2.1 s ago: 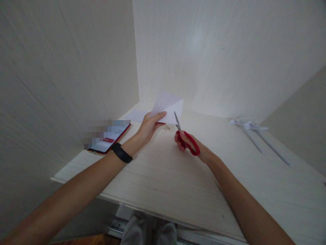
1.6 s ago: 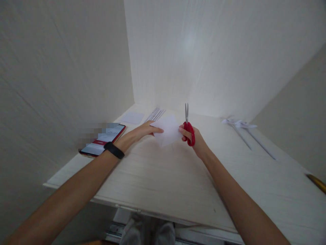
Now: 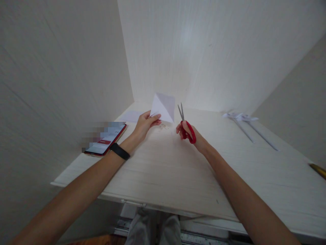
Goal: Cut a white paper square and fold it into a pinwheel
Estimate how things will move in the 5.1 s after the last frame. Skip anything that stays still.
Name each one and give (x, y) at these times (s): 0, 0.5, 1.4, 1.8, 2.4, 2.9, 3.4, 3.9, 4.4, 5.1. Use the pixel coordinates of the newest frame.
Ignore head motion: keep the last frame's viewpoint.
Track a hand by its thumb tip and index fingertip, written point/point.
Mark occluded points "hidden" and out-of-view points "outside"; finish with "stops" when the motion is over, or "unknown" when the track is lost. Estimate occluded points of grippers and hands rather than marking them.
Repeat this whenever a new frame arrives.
white paper square: (163, 108) (170, 110) (174, 110) (170, 108) (175, 113) (157, 103) (158, 102) (160, 103) stops
red-handled scissors: (183, 122) (186, 120) (190, 118) (188, 119) (192, 118) (178, 125) (173, 129) stops
left hand: (163, 116)/(160, 115) (165, 117)/(162, 118) (169, 119)/(164, 122) (163, 114)/(159, 118) (171, 120)/(169, 123) (161, 111)/(159, 116) (162, 111)/(159, 115) (165, 113)/(161, 117) (164, 113)/(161, 119) (165, 113)/(161, 121)
right hand: (181, 120)/(178, 130) (174, 124)/(179, 125) (184, 117)/(185, 125) (188, 116)/(179, 124) (179, 122)/(183, 124) (177, 123)/(174, 135) (168, 132)/(173, 139) (172, 126)/(172, 140) stops

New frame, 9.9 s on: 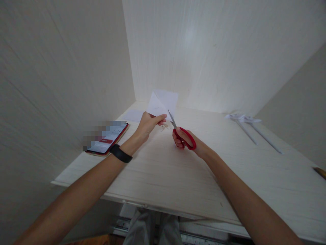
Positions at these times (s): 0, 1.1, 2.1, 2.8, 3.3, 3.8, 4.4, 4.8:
left hand: (168, 115)/(164, 121) (167, 114)/(161, 127) (167, 114)/(162, 128) (168, 115)/(162, 127) stops

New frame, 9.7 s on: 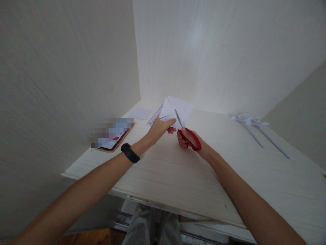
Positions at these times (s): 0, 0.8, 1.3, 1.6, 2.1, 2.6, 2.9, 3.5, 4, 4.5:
white paper square: (175, 112) (175, 112) (175, 112) (175, 112) (175, 111) (167, 103) (170, 110) (176, 121) (179, 117) (184, 115)
red-handled scissors: (182, 129) (183, 129) (182, 129) (182, 129) (183, 129) (183, 129) (193, 122) (195, 121) stops
left hand: (175, 121)/(175, 127) (175, 120)/(175, 127) (176, 121)/(176, 126) (176, 121)/(176, 126) (176, 120)/(176, 126) (169, 112)/(169, 118) (172, 116)/(171, 119) (173, 128)/(174, 126) (175, 120)/(174, 117) (178, 120)/(177, 123)
right hand: (180, 127)/(183, 140) (179, 129)/(183, 141) (179, 129)/(183, 141) (178, 130)/(183, 141) (178, 130)/(183, 140) (182, 127)/(184, 140) (194, 117)/(188, 130) (186, 128)/(191, 129) (185, 128)/(187, 130) (185, 124)/(184, 122)

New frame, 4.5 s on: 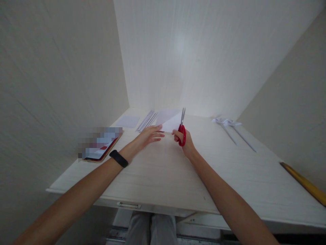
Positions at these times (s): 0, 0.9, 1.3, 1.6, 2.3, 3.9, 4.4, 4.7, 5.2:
white paper square: (169, 120) (176, 142) hidden hidden hidden (209, 133) (205, 135) (199, 132) (183, 137)
red-handled scissors: (181, 126) (227, 176) hidden hidden hidden (211, 189) (204, 184) (200, 182) (184, 175)
left hand: (163, 126)/(163, 128) (189, 166)/(177, 169) unknown
right hand: (171, 128)/(170, 127) (224, 171)/(203, 181) unknown

